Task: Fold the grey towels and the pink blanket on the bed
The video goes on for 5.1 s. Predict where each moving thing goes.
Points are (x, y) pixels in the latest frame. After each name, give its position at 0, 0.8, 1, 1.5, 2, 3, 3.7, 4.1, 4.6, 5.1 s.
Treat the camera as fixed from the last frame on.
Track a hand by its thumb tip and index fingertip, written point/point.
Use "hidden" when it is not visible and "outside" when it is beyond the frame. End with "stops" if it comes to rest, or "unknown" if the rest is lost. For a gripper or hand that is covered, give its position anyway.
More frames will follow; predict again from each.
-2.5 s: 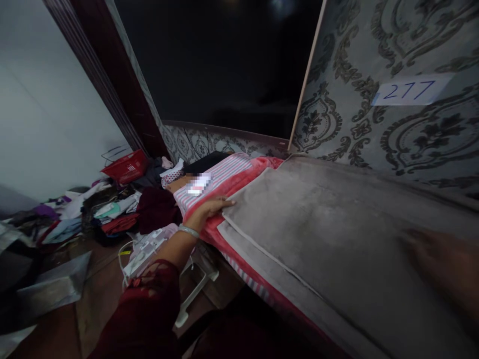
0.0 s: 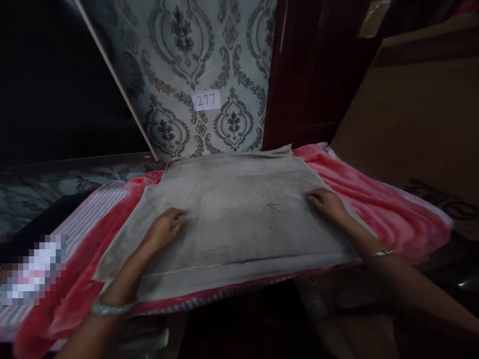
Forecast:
grey towel with striped band: (236, 219) (235, 228) (231, 227) (231, 226) (230, 220) (239, 223) (243, 221) (241, 217) (231, 208) (246, 211)
left hand: (178, 223)/(181, 217) (235, 177)/(232, 180) (234, 175)/(232, 177) (234, 177)/(233, 178) (254, 208)/(257, 193) (143, 241)/(132, 231) (161, 226)/(149, 217) (179, 205)/(174, 198) (175, 203)/(169, 197) (170, 227)/(166, 214)

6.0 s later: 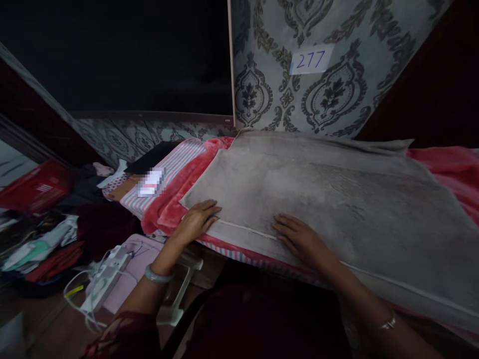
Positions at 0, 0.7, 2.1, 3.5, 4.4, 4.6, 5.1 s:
grey towel with striped band: (311, 197) (308, 202) (286, 192) (276, 189) (287, 185) stops
left hand: (216, 217)/(221, 209) (208, 216)/(213, 216) (337, 248)/(347, 227) (328, 239)/(348, 228) (342, 243)/(355, 243) (343, 247)/(357, 244) (334, 238)/(348, 242)
right hand: (281, 235)/(271, 226) (285, 237)/(274, 235) (361, 233)/(362, 215) (415, 233)/(422, 219) (430, 278)/(416, 257) (445, 280)/(417, 256) (454, 280)/(423, 259)

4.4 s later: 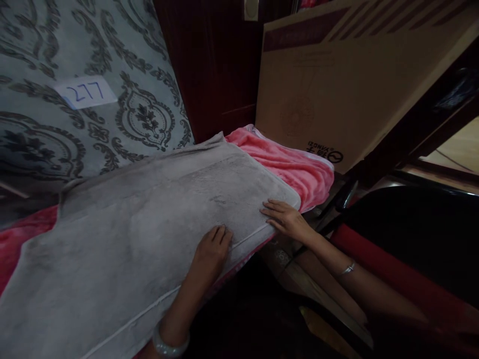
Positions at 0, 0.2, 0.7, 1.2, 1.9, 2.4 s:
left hand: (224, 243)/(231, 234) (227, 246)/(232, 234) (219, 244)/(229, 236) (219, 246)/(228, 242) (223, 248)/(232, 244) (191, 262)/(186, 241)
right hand: (267, 220)/(258, 212) (271, 216)/(258, 211) (272, 213)/(261, 211) (276, 212)/(265, 209) (291, 208)/(285, 205) (242, 220)/(238, 203)

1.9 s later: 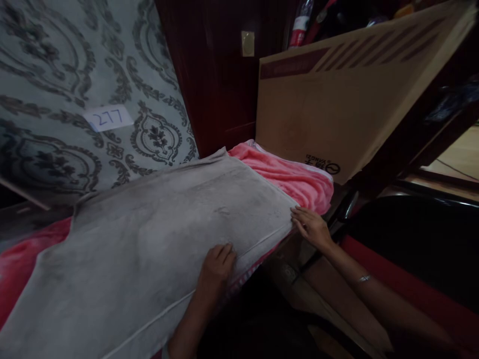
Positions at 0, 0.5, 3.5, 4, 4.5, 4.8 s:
grey towel with striped band: (161, 244) (168, 243) (186, 246) (199, 242) (187, 245) (190, 244)
left hand: (227, 258)/(236, 255) (196, 273)/(192, 251) (146, 274)/(160, 251) (174, 290)/(182, 258) (172, 289)/(181, 253) (218, 252)/(221, 236)
right hand: (293, 219)/(287, 216) (245, 231)/(241, 214) (250, 236)/(242, 219) (224, 227)/(220, 218) (158, 220)/(156, 215) (198, 205)/(193, 198)

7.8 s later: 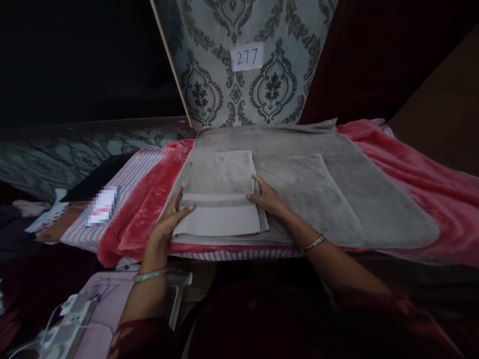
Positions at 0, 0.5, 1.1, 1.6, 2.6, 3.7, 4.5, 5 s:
grey towel with striped band: (258, 197) (258, 197) (253, 201) (253, 198) (254, 203) (252, 198) (227, 202) (227, 197)
left hand: (195, 204)/(183, 187) (196, 211)/(182, 187) (186, 192)/(183, 182) (249, 160)/(242, 151) unknown
right hand: (248, 196)/(249, 176) (249, 207)/(246, 188) (247, 208)/(241, 194) (267, 203)/(256, 189) (309, 152)/(307, 155) (307, 162)/(294, 155) (239, 170)/(235, 166) (250, 172)/(246, 165)

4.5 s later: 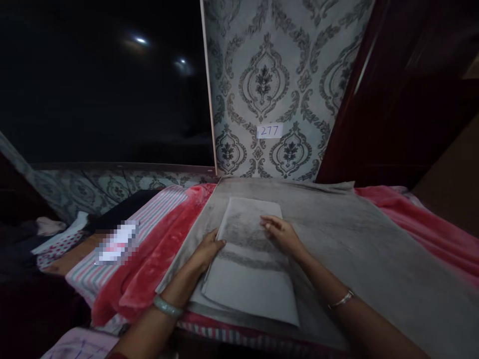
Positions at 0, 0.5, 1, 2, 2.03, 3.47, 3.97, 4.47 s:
grey towel with striped band: (249, 259) (247, 252) (249, 248) (246, 251) (246, 251) (230, 281) (210, 304) (223, 285)
left hand: (231, 242)/(233, 230) (222, 254)/(213, 229) (209, 263)/(209, 244) (266, 292)/(269, 264) (266, 293)/(269, 264) (204, 314)/(197, 299) unknown
right hand: (263, 224)/(258, 218) (273, 226)/(268, 216) (276, 223)/(273, 215) (277, 224)/(275, 212) (277, 224)/(275, 212) (285, 309)/(292, 330) (250, 233)/(248, 232) (265, 225)/(262, 224)

